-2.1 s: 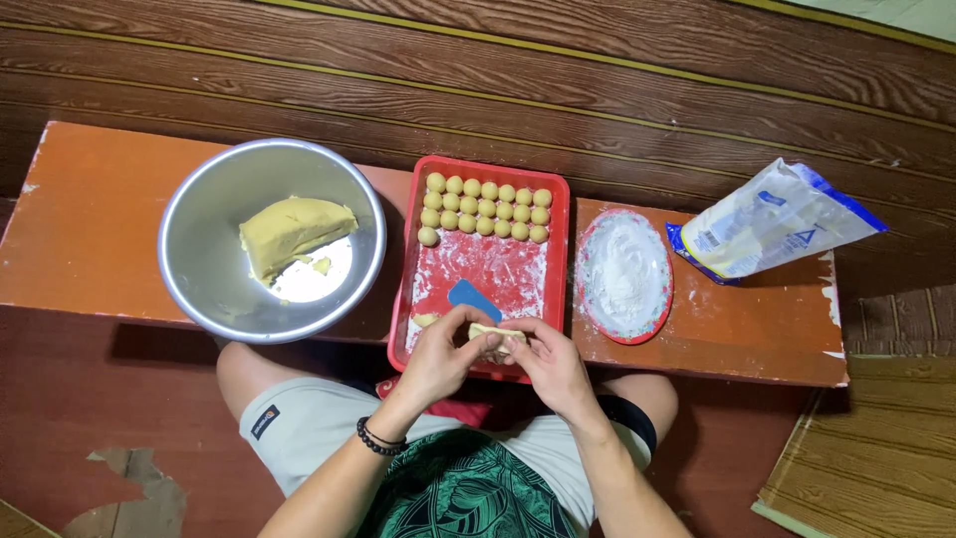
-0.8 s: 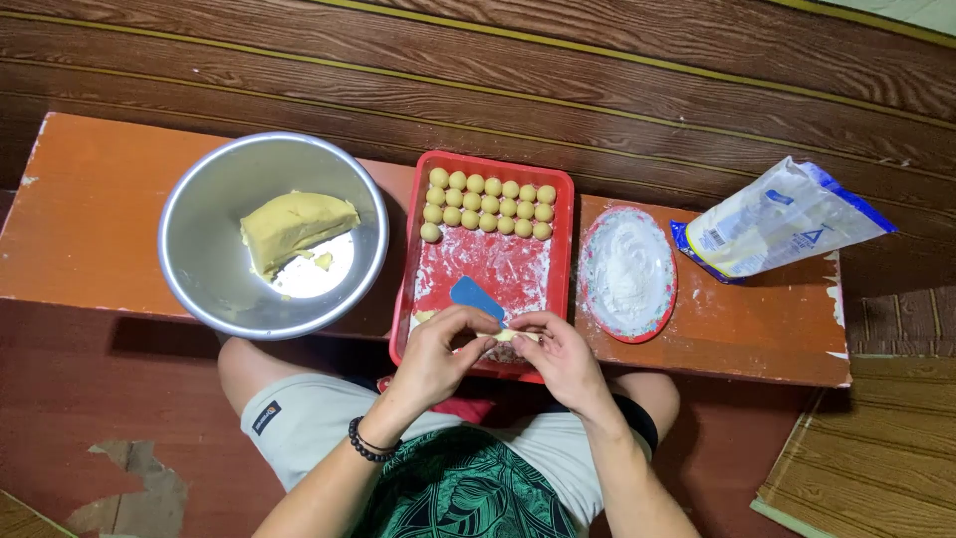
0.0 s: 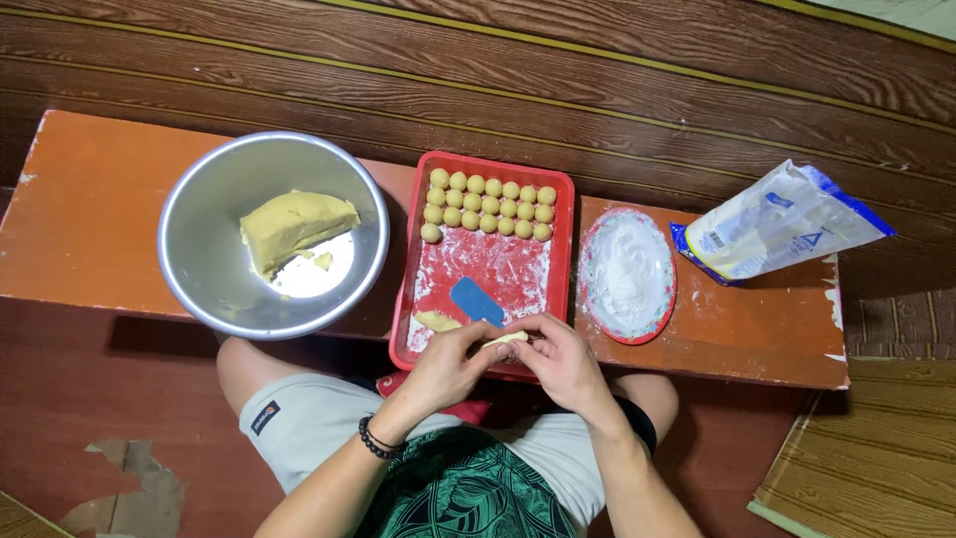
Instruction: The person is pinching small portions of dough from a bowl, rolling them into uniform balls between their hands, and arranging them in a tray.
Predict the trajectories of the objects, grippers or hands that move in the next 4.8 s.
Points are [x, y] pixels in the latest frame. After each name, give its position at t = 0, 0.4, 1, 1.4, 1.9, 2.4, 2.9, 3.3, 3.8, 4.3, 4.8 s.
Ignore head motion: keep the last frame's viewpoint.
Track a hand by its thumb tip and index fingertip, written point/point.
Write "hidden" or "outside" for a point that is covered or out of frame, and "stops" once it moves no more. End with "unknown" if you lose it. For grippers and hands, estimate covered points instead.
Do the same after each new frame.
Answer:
small piece of yellow dough: [508, 339] [501, 348] [512, 344] [513, 342] [518, 337] [518, 336] [522, 331] [528, 326] [524, 332] [507, 335] [492, 335]
left hand: [510, 352]/[513, 342] [515, 355]/[515, 346] [507, 355]/[514, 355] [506, 358]/[517, 347] [507, 360]/[519, 341] [502, 368]/[510, 338] [502, 363]/[508, 330] [502, 363]/[506, 344] [500, 354]/[508, 340] [509, 343]/[509, 325] [505, 343]/[497, 324]
right hand: [510, 346]/[503, 324] [517, 347]/[508, 330] [525, 345]/[513, 328] [526, 338]/[517, 323] [543, 323]/[534, 306] [548, 320]/[538, 303] [554, 315]/[544, 299] [559, 309]/[553, 291] [546, 317]/[542, 300] [516, 342]/[504, 321] [512, 339]/[506, 319]

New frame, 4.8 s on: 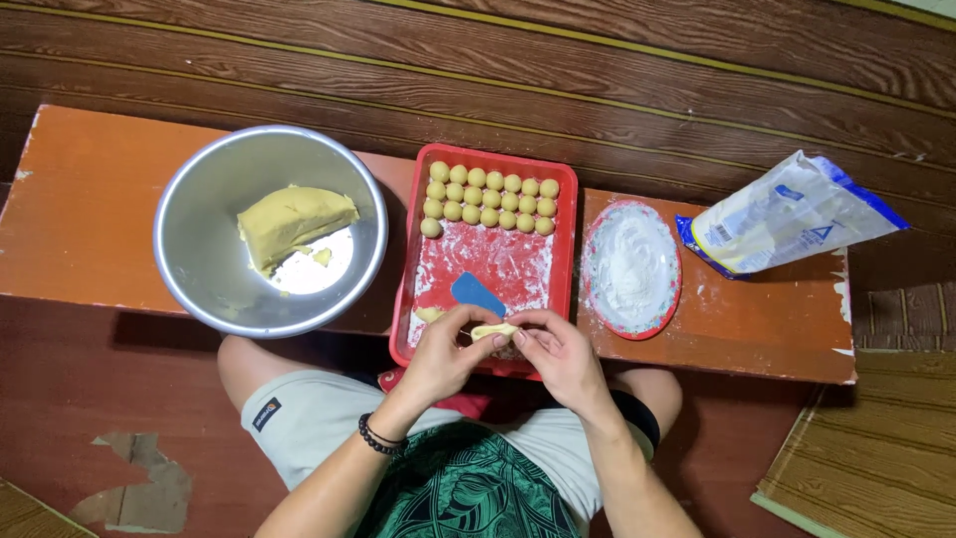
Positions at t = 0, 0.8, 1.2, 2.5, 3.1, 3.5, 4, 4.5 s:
small piece of yellow dough: [493, 332] [489, 336] [488, 342] [497, 323] [514, 315] [480, 339] [480, 330] [495, 331]
left hand: [506, 340]/[499, 320] [506, 346]/[503, 330] [502, 351]/[506, 333] [480, 327]/[479, 305] [501, 336]/[505, 299] [496, 353]/[493, 330] [490, 341]/[491, 326] [491, 338]/[496, 319]
right hand: [514, 335]/[508, 315] [509, 345]/[505, 324] [511, 344]/[505, 327] [528, 325]/[530, 310] [519, 324]/[524, 301] [496, 342]/[490, 323] [499, 341]/[493, 321] [519, 332]/[512, 313]

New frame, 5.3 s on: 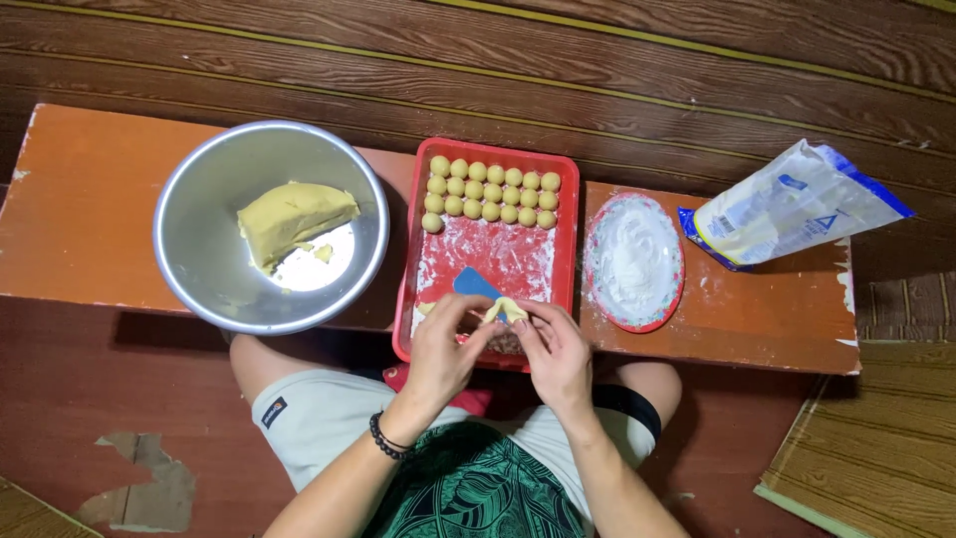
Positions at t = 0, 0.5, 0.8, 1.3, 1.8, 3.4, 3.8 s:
small piece of yellow dough: [505, 308] [500, 318] [499, 324] [503, 340] [511, 344] hidden hidden
left hand: [501, 324]/[495, 301] [502, 332]/[490, 296] [512, 332]/[507, 312] [502, 345]/[504, 323] [499, 342]/[499, 301] [449, 295]/[499, 266] [483, 320]/[532, 316]
right hand: [520, 323]/[521, 300] [506, 335]/[503, 305] [511, 341]/[507, 314] [519, 337]/[513, 319] [526, 342]/[517, 323] [430, 433]/[422, 345] [416, 459]/[393, 370]

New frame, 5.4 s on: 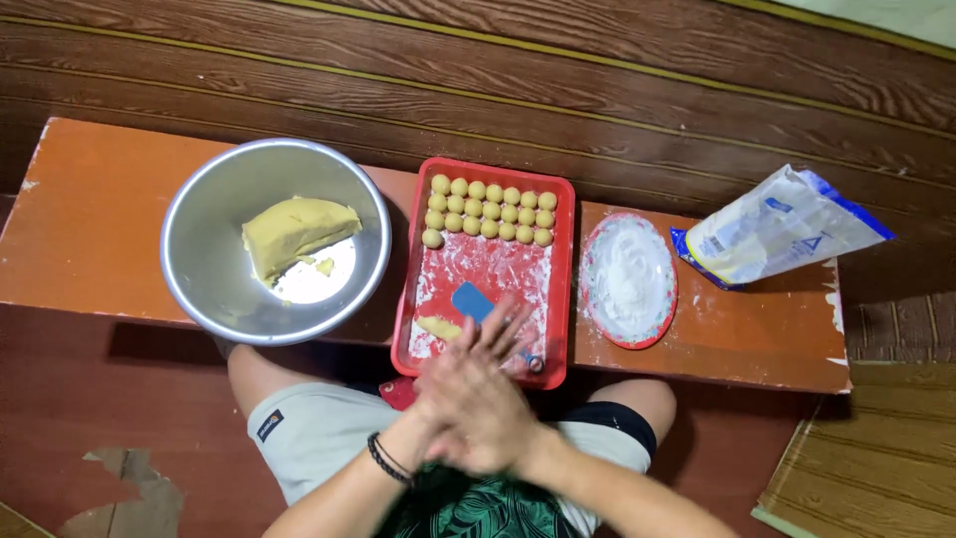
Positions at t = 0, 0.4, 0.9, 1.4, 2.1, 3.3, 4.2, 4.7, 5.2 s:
left hand: [479, 338]/[518, 314] [499, 390]/[519, 331] [499, 366]/[526, 357] [470, 333]/[519, 322] [456, 316]/[515, 309] [477, 337]/[513, 323] [485, 324]/[516, 323] [475, 324]/[507, 317] [469, 311]/[511, 301]
right hand: [436, 456]/[425, 370] [432, 447]/[434, 348] [456, 415]/[460, 337] [443, 421]/[443, 340] [476, 366]/[475, 303] [452, 399]/[450, 329] [438, 417]/[448, 330] [459, 379]/[470, 310] [463, 372]/[484, 292]

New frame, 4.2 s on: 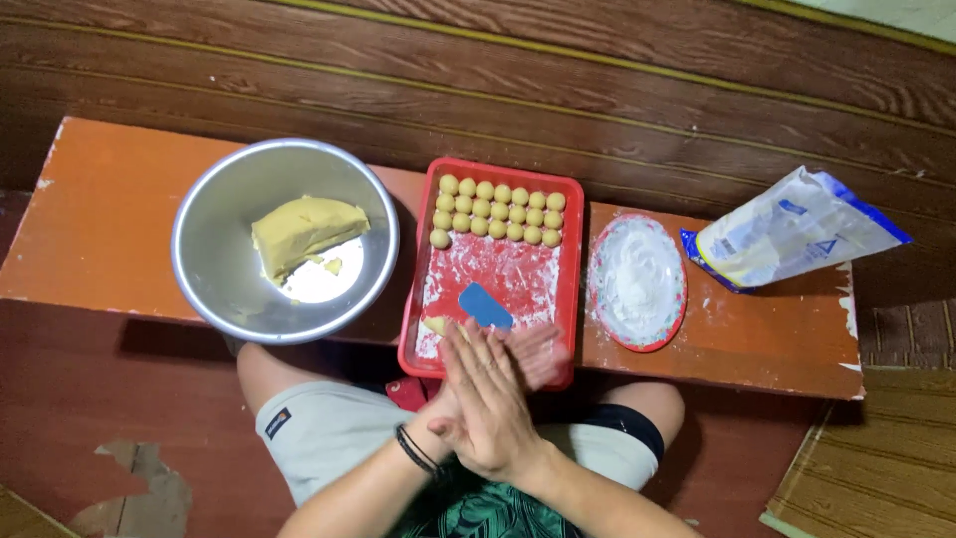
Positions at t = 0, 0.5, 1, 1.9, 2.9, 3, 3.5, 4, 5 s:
small piece of yellow dough: hidden [490, 366] hidden hidden [509, 335] [516, 333] [515, 334] [509, 343] [513, 346]
left hand: [495, 329]/[526, 328] [485, 328]/[517, 322] [480, 317]/[521, 306] [459, 326]/[495, 314] [495, 318]/[511, 315] [503, 323]/[517, 314] [520, 342]/[518, 327] [517, 345]/[519, 334] [515, 353]/[514, 335]
right hand: [448, 422]/[458, 336] [469, 385]/[480, 315] [473, 378]/[494, 298] [449, 408]/[456, 331] [507, 353]/[516, 316] [516, 344]/[523, 317] [523, 350]/[524, 319] [516, 360]/[519, 333] [527, 353]/[523, 333]

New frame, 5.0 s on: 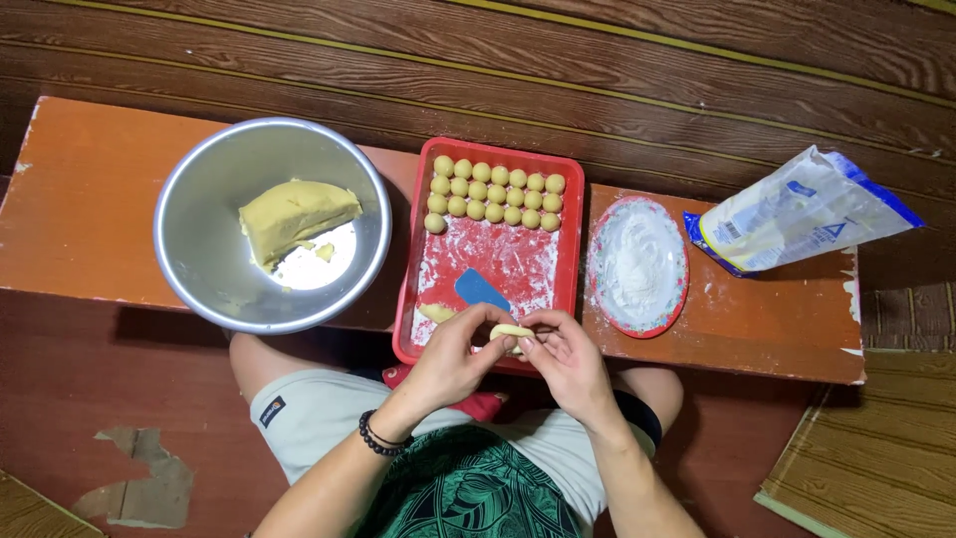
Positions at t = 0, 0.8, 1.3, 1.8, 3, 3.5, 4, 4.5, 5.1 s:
small piece of yellow dough: [511, 333] [511, 331] [508, 328] [504, 328] [507, 327] [510, 325] [507, 318] [505, 304] [511, 298]
left hand: [512, 341]/[512, 322] [502, 335]/[513, 318] [508, 337]/[508, 319] [510, 338]/[509, 319] [492, 327]/[501, 309] [486, 320]/[493, 303] [470, 307]/[480, 296] [467, 307]/[475, 287] [498, 371]/[502, 292]
right hand: [525, 341]/[521, 320] [530, 334]/[529, 317] [513, 340]/[519, 313] [514, 341]/[513, 319] [517, 334]/[511, 312] [532, 331]/[529, 298] [537, 330]/[539, 287] [542, 317]/[550, 283] [513, 337]/[526, 295]

